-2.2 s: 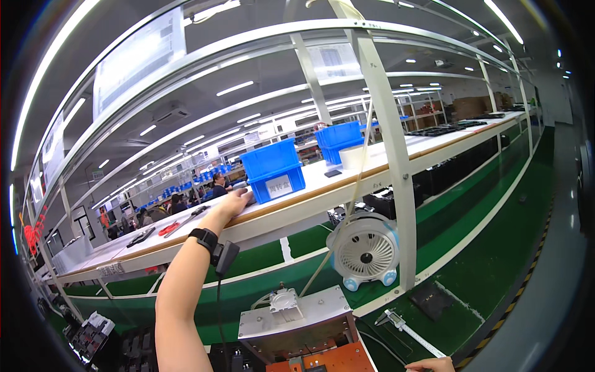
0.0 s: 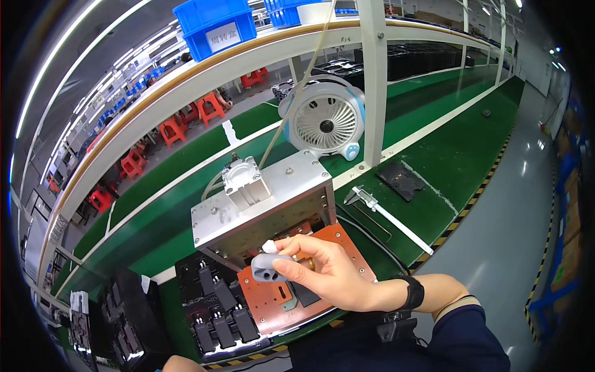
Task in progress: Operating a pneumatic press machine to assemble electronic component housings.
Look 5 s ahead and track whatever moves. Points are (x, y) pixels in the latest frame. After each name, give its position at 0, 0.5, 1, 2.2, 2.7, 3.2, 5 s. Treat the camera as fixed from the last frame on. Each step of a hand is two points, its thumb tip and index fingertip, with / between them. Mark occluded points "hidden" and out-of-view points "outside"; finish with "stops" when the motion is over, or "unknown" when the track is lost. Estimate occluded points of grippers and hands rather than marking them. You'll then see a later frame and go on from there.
gray earbud case: (271, 267) (273, 267) (277, 261) (312, 261) (314, 259) (307, 266) (316, 272)
right hand: (278, 267)/(275, 264) (282, 264)/(278, 264) (289, 255)/(281, 255) (325, 238)/(323, 252) (327, 234)/(325, 249) (318, 246)/(322, 260) (322, 248)/(325, 261)

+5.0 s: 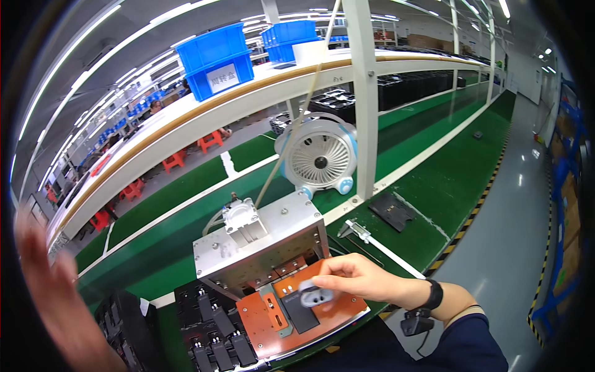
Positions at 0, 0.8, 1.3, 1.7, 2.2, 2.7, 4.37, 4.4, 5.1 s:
gray earbud case: (315, 295) (391, 234) (374, 161) (352, 133) (298, 82) (291, 72) (289, 86) (289, 86) (280, 97)
plain blue plastic bin: (212, 48) (179, 46) (159, 107) stops
blue plastic bin with white label: (221, 78) (221, 78) (221, 78) (230, 76) (242, 58) (249, 60) (244, 59) (243, 59) (238, 59)
left hand: (69, 191)/(61, 148) (163, 56)/(154, 61) (142, 115)/(131, 103) (226, 80)/(205, 71) (240, 103)/(225, 96) (244, 110)/(229, 106) (234, 112)/(221, 106) (234, 112)/(221, 106) (228, 110)/(213, 106)
right hand: (321, 273)/(324, 285) (395, 210)/(385, 227) (373, 134)/(364, 146) (336, 107)/(334, 114) (268, 67)/(261, 45) (255, 65)/(259, 72) (253, 72)/(241, 66) (254, 71)/(241, 65) (250, 80)/(251, 48)

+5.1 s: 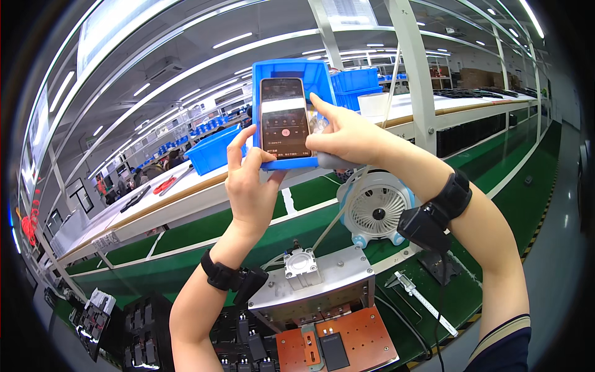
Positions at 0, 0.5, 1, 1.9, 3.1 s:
gray earbud case: (335, 161) (334, 179) (330, 186) (335, 150) (328, 134)
left hand: (284, 167)/(270, 163) (277, 168)/(266, 164) (277, 172)/(267, 167) (279, 172)/(269, 167) (277, 157)/(262, 154)
right hand: (307, 144)/(306, 106) (312, 169)/(286, 129) (308, 173)/(285, 133) (303, 144)/(295, 122) (299, 119)/(304, 101)

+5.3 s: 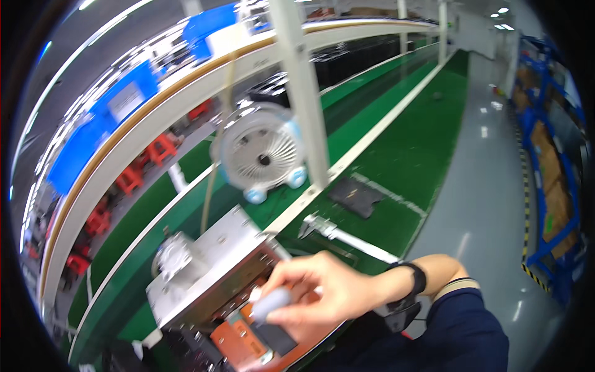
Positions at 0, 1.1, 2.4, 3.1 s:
gray earbud case: (271, 304) (220, 288) (111, 154) (103, 141)
plain blue plastic bin: (77, 154) (77, 154) (77, 154) (47, 140)
right hand: (276, 318)/(263, 300) (210, 272)/(221, 293) (118, 172)/(110, 137) (99, 140)/(104, 131)

